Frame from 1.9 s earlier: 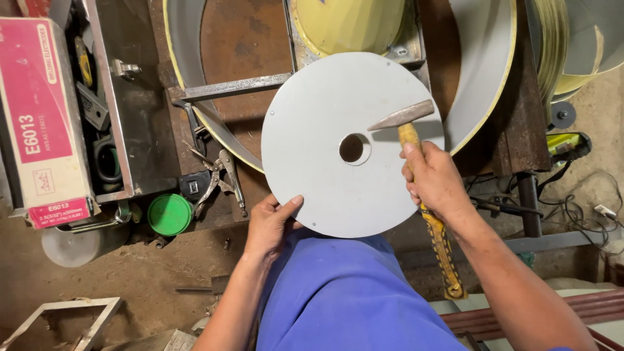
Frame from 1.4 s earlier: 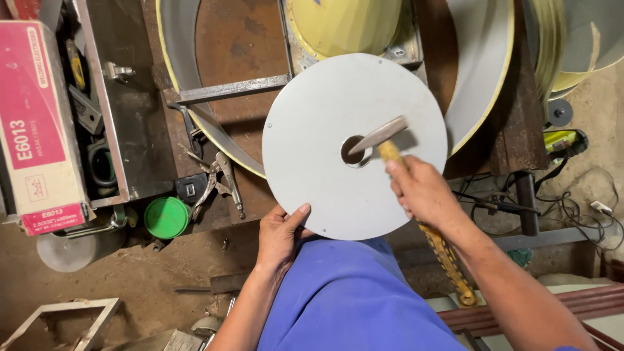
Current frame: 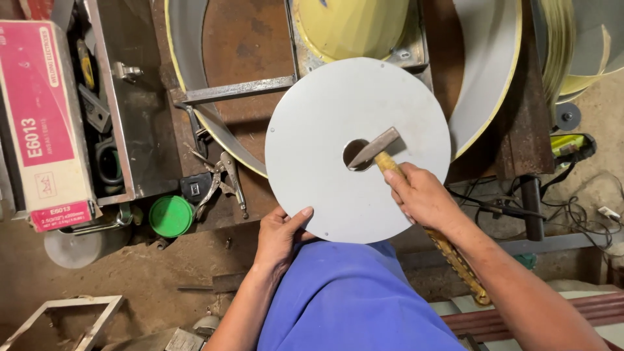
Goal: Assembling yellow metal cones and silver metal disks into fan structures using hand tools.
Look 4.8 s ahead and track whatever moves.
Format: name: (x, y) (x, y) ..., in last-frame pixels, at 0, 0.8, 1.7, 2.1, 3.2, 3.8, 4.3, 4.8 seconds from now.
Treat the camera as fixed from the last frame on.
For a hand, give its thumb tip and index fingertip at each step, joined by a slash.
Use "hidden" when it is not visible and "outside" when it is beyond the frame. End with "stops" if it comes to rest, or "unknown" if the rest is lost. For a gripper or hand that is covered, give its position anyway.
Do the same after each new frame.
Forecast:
hammer with yellow and black handle: (414, 198) (434, 186) (410, 188) (408, 203) (431, 183) (410, 194) (430, 184) (423, 193)
left hand: (306, 209)/(308, 206) (304, 212)/(308, 205) (314, 213)/(318, 211) (316, 213)/(320, 213) (312, 209)/(314, 204) (313, 209)/(316, 205) (309, 207)/(314, 203) (319, 211)/(321, 208)
right hand: (387, 172)/(390, 185) (414, 151)/(406, 162) (386, 167)/(386, 181) (382, 170)/(383, 184) (406, 149)/(402, 163) (389, 166)/(388, 179) (401, 153)/(405, 161) (390, 174)/(400, 177)

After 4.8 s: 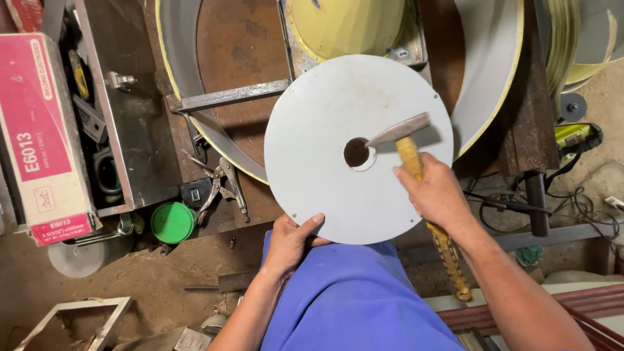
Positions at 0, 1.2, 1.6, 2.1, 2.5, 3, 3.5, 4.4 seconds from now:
hammer with yellow and black handle: (425, 193) (429, 192) (422, 186) (423, 193) (416, 206) (412, 207) (423, 195) (414, 197)
right hand: (391, 174)/(402, 177) (393, 171)/(404, 175) (388, 168)/(403, 167) (387, 176)/(398, 176) (383, 182)/(393, 184) (380, 181)/(391, 183) (389, 174)/(397, 177) (380, 176)/(393, 184)

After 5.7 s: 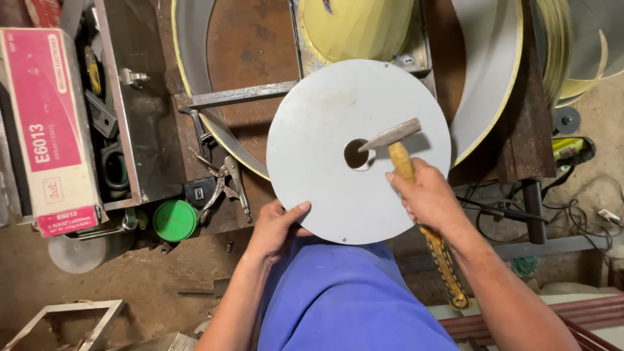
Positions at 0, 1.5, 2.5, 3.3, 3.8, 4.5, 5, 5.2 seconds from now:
left hand: (308, 204)/(313, 204) (323, 215)/(326, 206) stops

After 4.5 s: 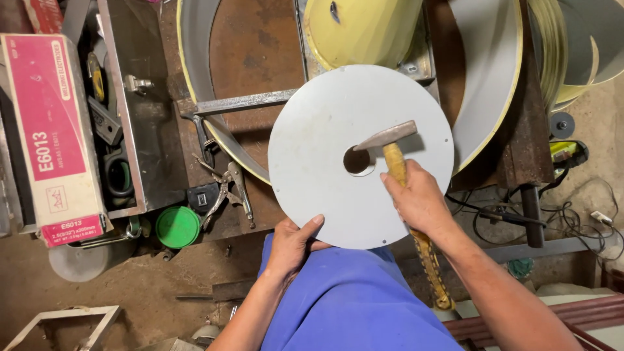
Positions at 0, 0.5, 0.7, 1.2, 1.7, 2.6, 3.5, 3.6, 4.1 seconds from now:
gray metal disk with attached yellow cone: (361, 158) (360, 156) (358, 157) (356, 158) (356, 158) (359, 158) (361, 161) (365, 161) (374, 166)
hammer with yellow and black handle: (410, 202) (411, 201) (409, 204) (415, 204) (417, 205) (442, 183) (443, 163) (453, 165) (474, 136)
right hand: (380, 181)/(392, 185) (379, 180)/(390, 183) (380, 181)/(390, 185) (383, 183)/(396, 183) (385, 184)/(399, 185) (406, 164)/(416, 164) (397, 195)/(389, 171) (402, 195)/(392, 172) (418, 188)/(407, 165)

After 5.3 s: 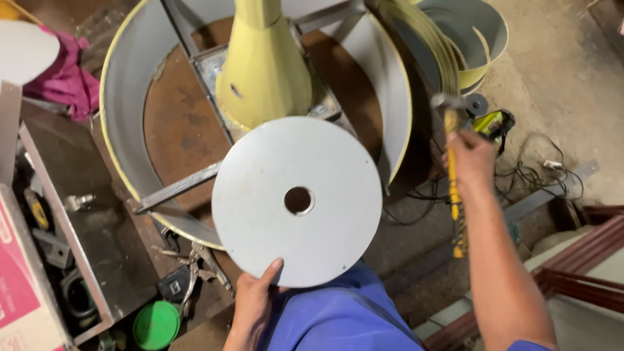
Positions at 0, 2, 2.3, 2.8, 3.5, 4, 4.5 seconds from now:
gray metal disk with attached yellow cone: (297, 202) (379, 179) (335, 192) (326, 195) (329, 197) (315, 202) (272, 209)
hammer with yellow and black handle: (454, 168) (487, 172) stops
right hand: (451, 135)/(453, 133) (467, 142)/(460, 133) (459, 150)/(458, 141) (453, 151)/(455, 143) (447, 152)/(450, 144) (446, 158)/(443, 141) outside

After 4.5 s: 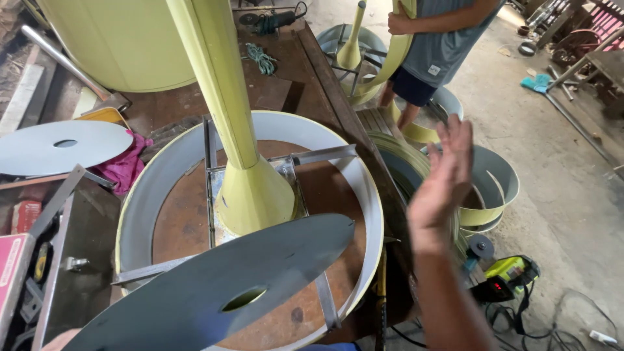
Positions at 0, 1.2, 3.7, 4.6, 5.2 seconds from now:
gray metal disk with attached yellow cone: (229, 295) (249, 311) (335, 278) (304, 266) (305, 264)
left hand: (84, 333)/(114, 320) (128, 348)/(152, 336) (290, 349)/(281, 321) unknown
right hand: (455, 152)/(452, 117) (392, 96)/(403, 71) (408, 239)/(380, 221) (396, 222)/(376, 194) (397, 221)/(377, 193)

